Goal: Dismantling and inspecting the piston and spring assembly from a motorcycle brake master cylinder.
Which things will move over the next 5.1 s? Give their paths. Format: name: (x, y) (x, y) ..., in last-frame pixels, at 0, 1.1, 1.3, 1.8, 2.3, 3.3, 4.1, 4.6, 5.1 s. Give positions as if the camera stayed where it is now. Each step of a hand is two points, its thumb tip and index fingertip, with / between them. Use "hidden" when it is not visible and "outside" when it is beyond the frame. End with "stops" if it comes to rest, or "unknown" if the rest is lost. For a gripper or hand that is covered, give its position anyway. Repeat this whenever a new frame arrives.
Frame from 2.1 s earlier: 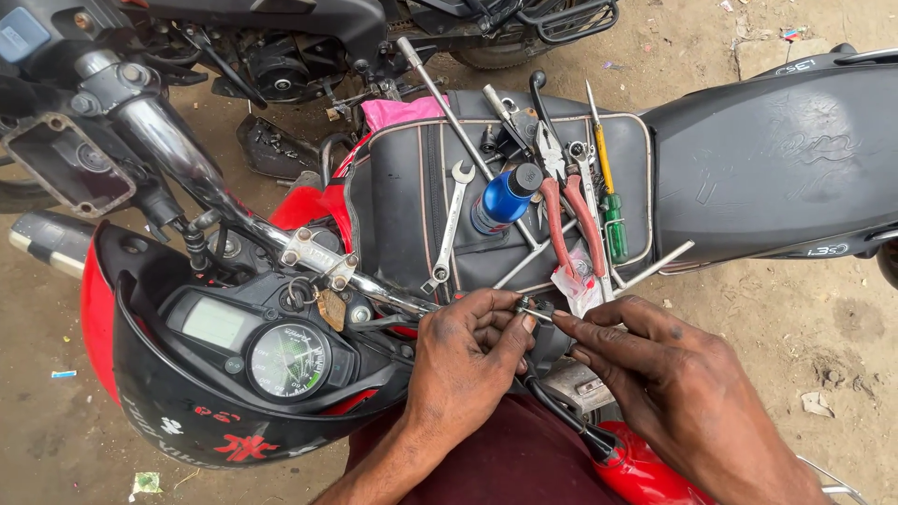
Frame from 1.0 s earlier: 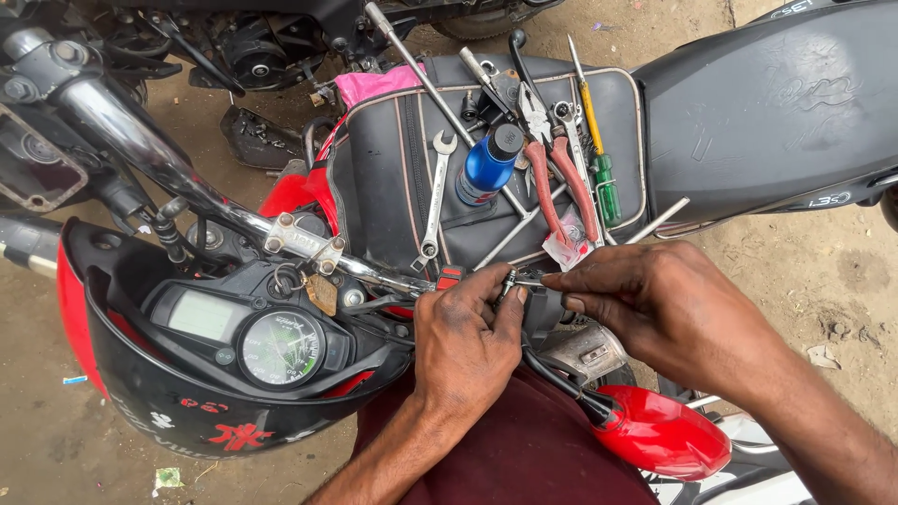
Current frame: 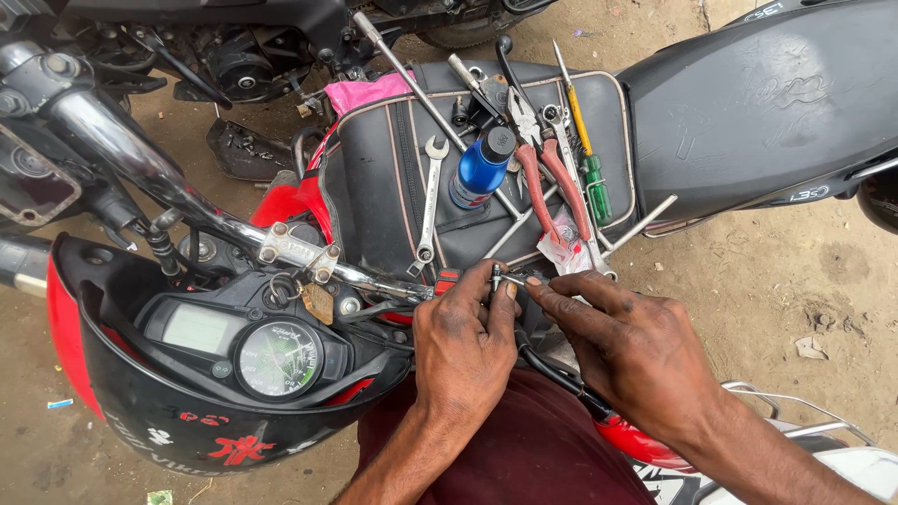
small red-handled screwdriver: (522, 283) (515, 283) (512, 281) (509, 276) (507, 276) (503, 268) (523, 259) (530, 259) (548, 272)
left hand: (509, 290)/(502, 266) (508, 292)/(498, 267) (505, 289)/(499, 269) (503, 284)/(498, 266) (503, 286)/(499, 271) (500, 276)/(494, 257) (513, 265)/(496, 238) (514, 272)/(504, 258) (499, 306)/(505, 264)
right hand: (567, 327)/(531, 283) (558, 316)/(529, 284) (572, 325)/(524, 285) (577, 327)/(522, 283) (577, 325)/(520, 284) (574, 330)/(511, 275) (558, 313)/(530, 262) (562, 303)/(542, 254) (574, 294)/(560, 262)

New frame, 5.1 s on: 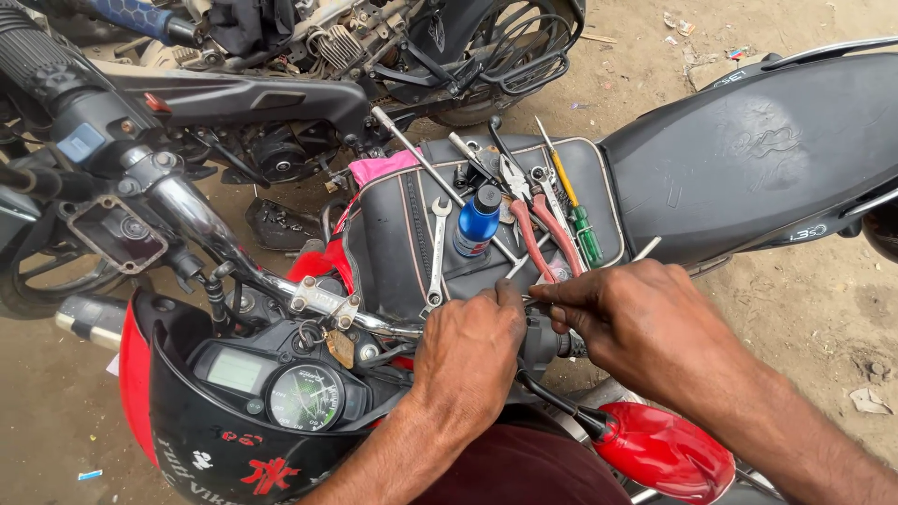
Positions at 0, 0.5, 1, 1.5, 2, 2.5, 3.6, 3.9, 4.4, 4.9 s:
small metal brake piston: hidden (507, 293) (528, 286) (513, 267) (495, 285) (511, 292) (528, 304) (534, 324) (528, 313) (523, 302)
small red-handled screwdriver: (530, 297) (522, 288) (547, 296) (529, 277) (510, 294) (526, 303) hidden hidden hidden hidden
left hand: (494, 333)/(497, 296) (521, 297)/(507, 290) (530, 299)/(553, 291) (526, 277)/(547, 272) (498, 304)/(487, 267) (516, 306)/(507, 277) (518, 331)/(508, 271) (530, 344)/(522, 287) (506, 337)/(494, 278) (516, 326)/(515, 271)
right hand: (553, 314)/(541, 289) (575, 341)/(546, 296) (590, 347)/(555, 284) (566, 329)/(538, 269) (535, 333)/(523, 284) (541, 345)/(534, 300) (548, 354)/(545, 306) (552, 364)/(553, 319) (530, 356)/(530, 296) (543, 349)/(537, 287)

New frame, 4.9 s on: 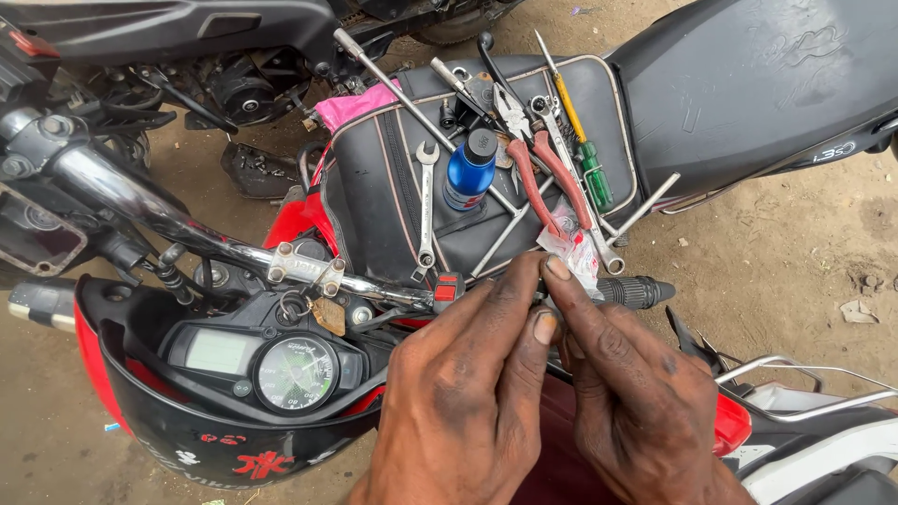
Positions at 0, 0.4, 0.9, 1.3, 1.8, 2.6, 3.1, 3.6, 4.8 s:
small metal brake piston: (542, 293) (523, 299) (525, 270) (526, 251) (529, 288) (549, 308) (543, 313) (540, 298) (498, 255)
small red-handled screwdriver: hidden hidden hidden (542, 261) hidden hidden (556, 303) (551, 306) hidden
left hand: (533, 323)/(530, 255) (518, 313)/(561, 316) (527, 259)/(521, 244) (525, 262)/(546, 250) (512, 266)/(556, 283) (546, 298)/(576, 316) (537, 304)/(571, 298) (545, 312)/(563, 286) (507, 269)/(515, 248)
right hand: (564, 335)/(557, 269) (558, 335)/(545, 277) (573, 301)/(525, 218) (577, 305)/(539, 229) (581, 304)/(548, 245) (610, 315)/(571, 267) (632, 353)/(582, 290) (628, 356)/(574, 291) (548, 323)/(512, 247)

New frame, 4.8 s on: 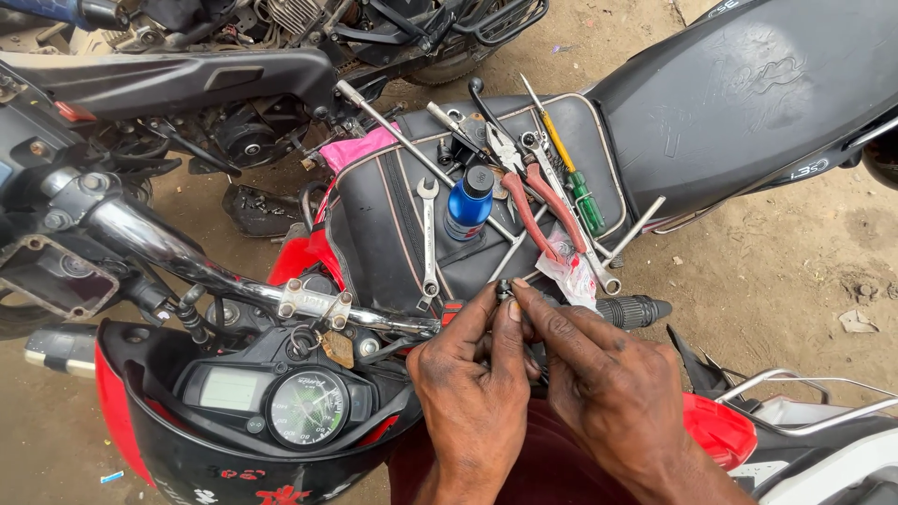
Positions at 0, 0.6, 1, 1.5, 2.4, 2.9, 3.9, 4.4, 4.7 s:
small metal brake piston: (504, 292) (513, 273) (516, 279) (521, 287) (495, 304) (497, 304) (548, 323) (560, 316) (629, 342)
small red-handled screwdriver: hidden hidden hidden (519, 277) (507, 283) (495, 295) (553, 313) (558, 310) (573, 313)
left hand: (513, 305)/(518, 285) (528, 290)/(506, 284) (548, 306)/(504, 276) (517, 307)/(497, 261) (502, 302)/(495, 280) (501, 321)/(493, 342) (533, 318)/(533, 372) (568, 330)/(555, 348) (611, 374)/(597, 360)
right hand: (554, 354)/(516, 284) (551, 333)/(525, 261) (540, 329)/(531, 252) (544, 307)/(517, 246) (523, 296)/(508, 270) (524, 317)/(501, 282) (571, 323)/(536, 305) (581, 319)/(565, 292) (584, 315)/(594, 329)

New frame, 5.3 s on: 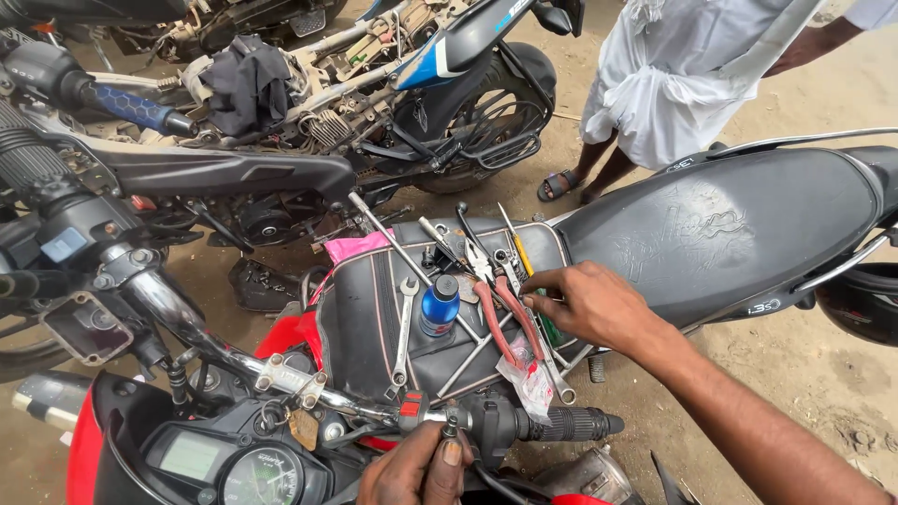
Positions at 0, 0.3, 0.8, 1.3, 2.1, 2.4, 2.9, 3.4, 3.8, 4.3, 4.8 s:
small metal brake piston: (450, 425) (448, 436) (439, 420) (500, 393) (475, 382) (485, 374) (452, 413) (415, 459) (406, 462) (392, 465) (401, 468)
small red-handled screwdriver: (525, 337) (532, 300) (542, 247) (520, 253) (589, 291) (625, 310) (612, 369) (580, 415) (557, 449) (545, 433) (527, 467)
dark piston with coil spring: hidden hidden hidden (525, 294) (535, 267) (552, 334) (529, 389) (468, 422) (437, 441) (423, 448) (430, 445)
left hand: (449, 441)/(460, 454) (440, 449)/(442, 428) (438, 428)/(456, 417) (511, 401)/(510, 383) (486, 389)/(493, 368) (489, 386)/(508, 355) (444, 417)/(485, 388) (447, 447)/(450, 424) (428, 465)/(443, 432) (410, 460)/(435, 439) (414, 458)/(437, 438)
right hand: (532, 304)/(529, 295) (489, 329)/(500, 320) (528, 270)/(521, 253) (522, 280)/(501, 254) (545, 282)/(548, 269) (557, 346)/(558, 333) (536, 407)/(527, 376) (479, 444)/(475, 425) (505, 407)/(500, 397) (539, 445)/(515, 398) (522, 488)/(480, 435)

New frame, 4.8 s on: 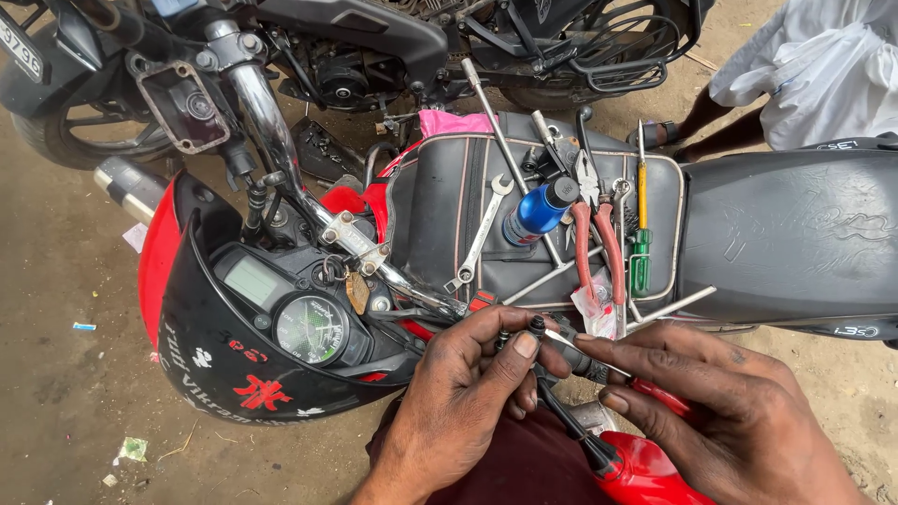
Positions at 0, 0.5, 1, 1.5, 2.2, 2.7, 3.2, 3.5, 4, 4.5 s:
small red-handled screwdriver: (640, 384) (565, 344) (544, 333) (512, 322) (520, 332) (504, 336) (503, 344) (491, 339) (493, 339) (491, 348)
dark piston with coil spring: (536, 331) (526, 343) (514, 319) (493, 310) (500, 319) (488, 323) (487, 334) (480, 330) (482, 329) (477, 336)
left hand: (526, 337)/(543, 327) (514, 331)/(550, 334) (518, 328)/(534, 330) (498, 320)/(525, 317) (508, 334)/(530, 338) (493, 335)/(517, 330) (491, 346)/(515, 349) (485, 343)/(513, 344) (485, 343)/(506, 338) (477, 344)/(497, 338)
right hand: (624, 402)/(593, 339) (616, 394)/(590, 340) (586, 387)/(563, 337) (556, 390)/(530, 326) (557, 392)/(530, 342) (543, 396)/(521, 329) (543, 412)/(518, 351) (538, 408)/(504, 345) (533, 410)/(505, 349) (531, 413)/(505, 352)

